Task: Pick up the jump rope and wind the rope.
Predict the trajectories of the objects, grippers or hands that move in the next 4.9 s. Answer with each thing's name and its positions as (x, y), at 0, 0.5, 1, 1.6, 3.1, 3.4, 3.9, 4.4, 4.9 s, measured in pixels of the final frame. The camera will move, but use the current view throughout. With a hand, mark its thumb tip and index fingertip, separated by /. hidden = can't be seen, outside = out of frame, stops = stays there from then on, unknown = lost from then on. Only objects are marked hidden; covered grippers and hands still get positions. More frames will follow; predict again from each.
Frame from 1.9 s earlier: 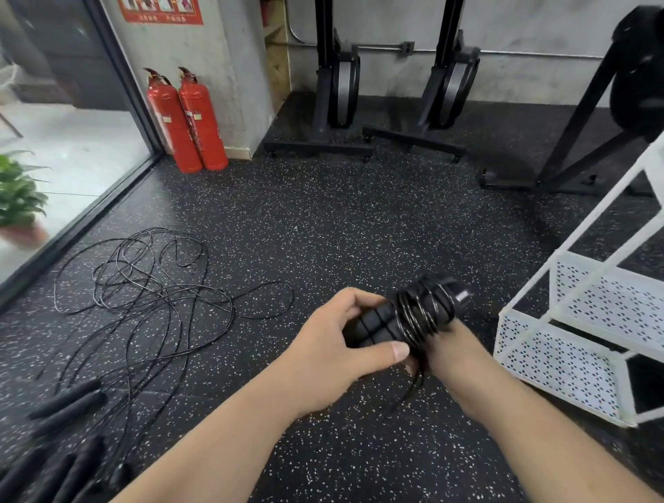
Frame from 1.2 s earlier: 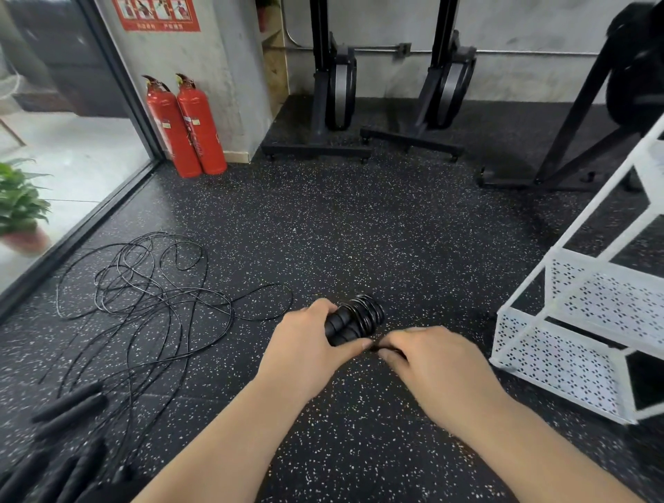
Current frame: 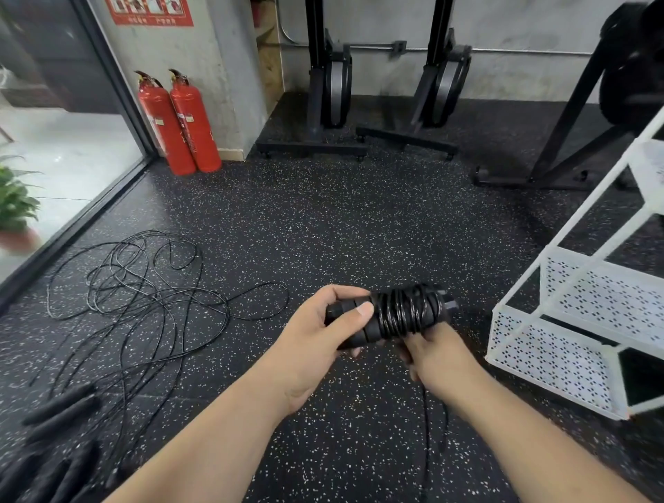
black jump rope: (394, 314) (338, 334) (397, 382) (413, 317) (393, 367) (383, 362) (354, 344) (363, 344) (364, 343)
left hand: (367, 310)/(367, 301) (337, 330)/(322, 307) (378, 350)/(385, 334) (369, 307)/(375, 294) (365, 318)/(352, 290) (358, 303)/(377, 310) (333, 278)/(365, 304) (346, 284)/(373, 289) (355, 285)/(368, 295)
right hand: (405, 324)/(402, 355) (358, 361)/(360, 362) (396, 342)/(420, 359) (399, 345)/(389, 360) (376, 316)/(394, 320) (368, 317)/(385, 321) (366, 305)/(371, 293) (379, 301)/(377, 298) (377, 311)/(371, 298)

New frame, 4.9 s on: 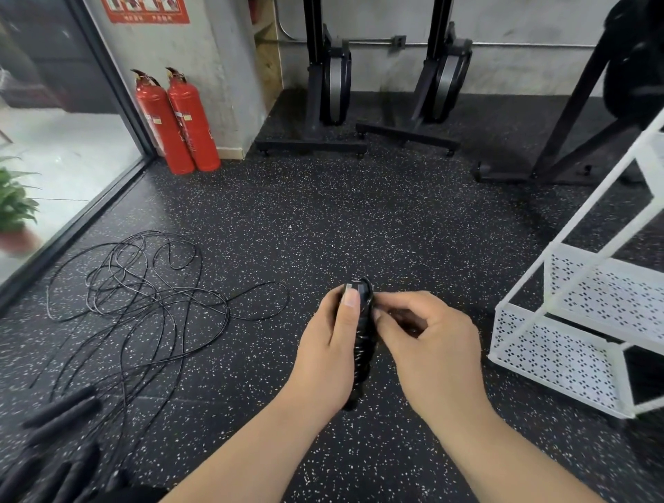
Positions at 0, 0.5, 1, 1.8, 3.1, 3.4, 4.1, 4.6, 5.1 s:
black jump rope: (363, 346) (363, 354) (374, 358) (362, 354) (348, 352) (348, 358) (357, 364) (340, 362) (357, 343)
left hand: (354, 287)/(367, 296) (348, 289)/(387, 321) (373, 306)/(380, 309) (373, 311)/(375, 309) (352, 311)/(370, 304) (357, 318)/(363, 320) (361, 316)/(367, 323) (347, 310)/(356, 318) (354, 287)/(378, 307)
right hand: (377, 313)/(370, 300) (374, 312)/(376, 304) (380, 315)/(393, 296) (377, 313)/(393, 301) (365, 318)/(366, 305) (367, 321)/(369, 321) (373, 332)/(384, 318) (359, 326)/(353, 328) (385, 302)/(382, 293)

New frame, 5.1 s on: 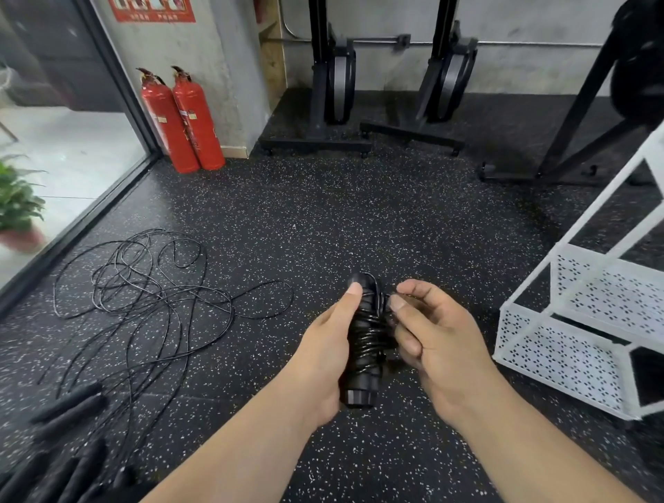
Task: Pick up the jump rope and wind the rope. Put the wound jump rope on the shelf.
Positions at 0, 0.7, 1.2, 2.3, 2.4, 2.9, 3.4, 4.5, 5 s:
black jump rope: (366, 342) (364, 334) (391, 301) outside outside outside outside outside outside
left hand: (364, 286)/(386, 307) (365, 277)/(376, 299) (405, 299)/(405, 286) outside/(659, 300) outside outside outside outside (609, 256)/(599, 157)
right hand: (394, 301)/(391, 292) (394, 310)/(395, 304) (417, 286)/(392, 286) outside outside outside outside outside outside

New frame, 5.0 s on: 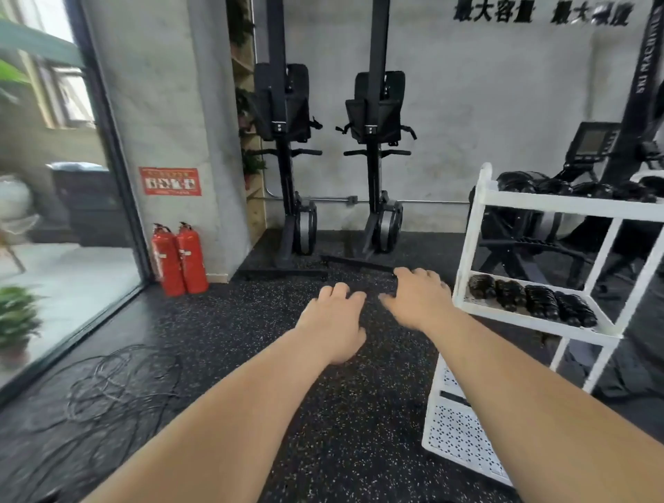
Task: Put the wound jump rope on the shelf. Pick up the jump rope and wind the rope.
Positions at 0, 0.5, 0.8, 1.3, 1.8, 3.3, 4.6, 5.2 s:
black jump rope: outside outside outside outside outside (56, 481) (221, 259) (243, 261)
left hand: (361, 325)/(359, 288) (184, 387)/(180, 343) (108, 439)/(104, 400) outside outside (66, 493)/(49, 476) (227, 275)/(213, 247) (258, 278)/(240, 265)
right hand: (378, 292)/(398, 272) (193, 360)/(215, 320) (120, 420)/(142, 377) (109, 486)/(123, 451) outside (103, 497)/(107, 479) (260, 252)/(270, 255) (307, 252)/(321, 264)

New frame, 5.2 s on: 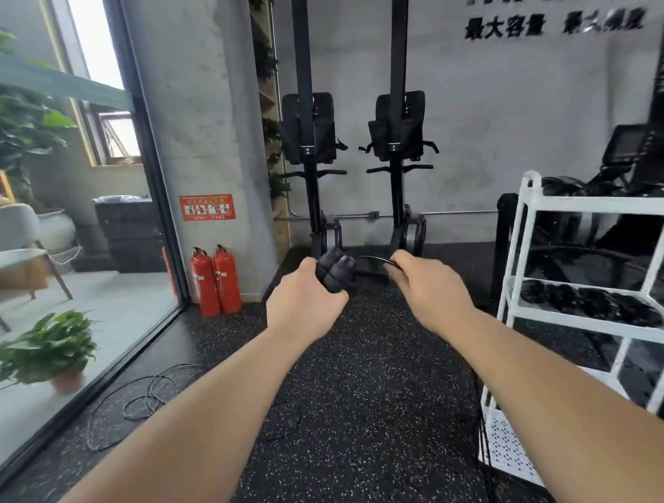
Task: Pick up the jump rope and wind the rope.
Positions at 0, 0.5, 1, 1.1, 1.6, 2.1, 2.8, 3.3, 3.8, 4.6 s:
black jump rope: (333, 273) (325, 394) (321, 380) (334, 384) (294, 362) (340, 389) (342, 386) (307, 366) (325, 375) (304, 367)
left hand: (344, 288)/(324, 278) (345, 399)/(338, 402) (340, 374)/(333, 373) (353, 378)/(352, 371) (306, 358)/(303, 351) (356, 382)/(359, 374) (357, 379)/(359, 368) (321, 362)/(320, 354) (339, 370)/(341, 362) (317, 360)/(315, 357)
right hand: (387, 263)/(399, 273) (362, 387)/(365, 404) (365, 365)/(364, 382) (354, 382)/(351, 392) (360, 372)/(358, 386) (354, 386)/(351, 392) (356, 381)/(350, 386) (371, 365)/(372, 380) (360, 376)/(362, 389) (367, 369)/(365, 382)

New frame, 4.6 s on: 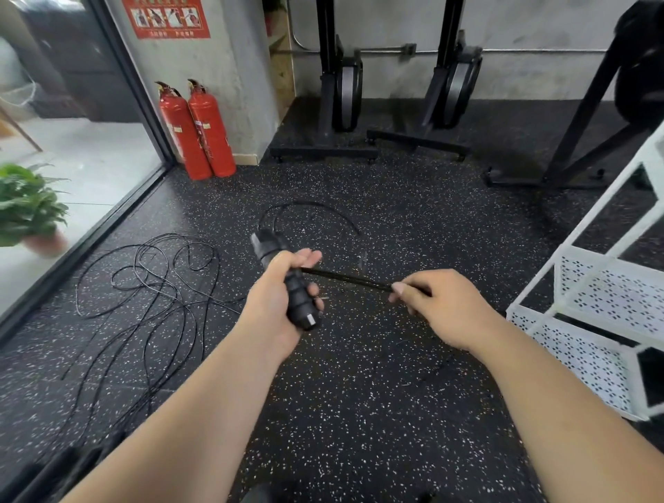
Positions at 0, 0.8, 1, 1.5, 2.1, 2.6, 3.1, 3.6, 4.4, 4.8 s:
black jump rope: (290, 282) (303, 286) (363, 326) (281, 279) (329, 296) (350, 294) (340, 300) (329, 298) (311, 291) (326, 286)
left hand: (316, 266)/(314, 256) (324, 270)/(324, 256) (388, 311)/(388, 296) (302, 262)/(300, 260) (333, 307)/(321, 283) (381, 315)/(360, 303) (349, 240)/(365, 276) (329, 242)/(353, 276) (288, 237)/(313, 271) (308, 245)/(333, 266)
right hand: (398, 282)/(392, 301) (387, 289)/(382, 306) (381, 303)/(374, 315) (405, 276)/(400, 297) (418, 261)/(408, 256) (404, 248)/(379, 267) (394, 247)/(382, 273) (360, 280)/(346, 276) (327, 313)/(322, 284) (346, 296)/(344, 268)

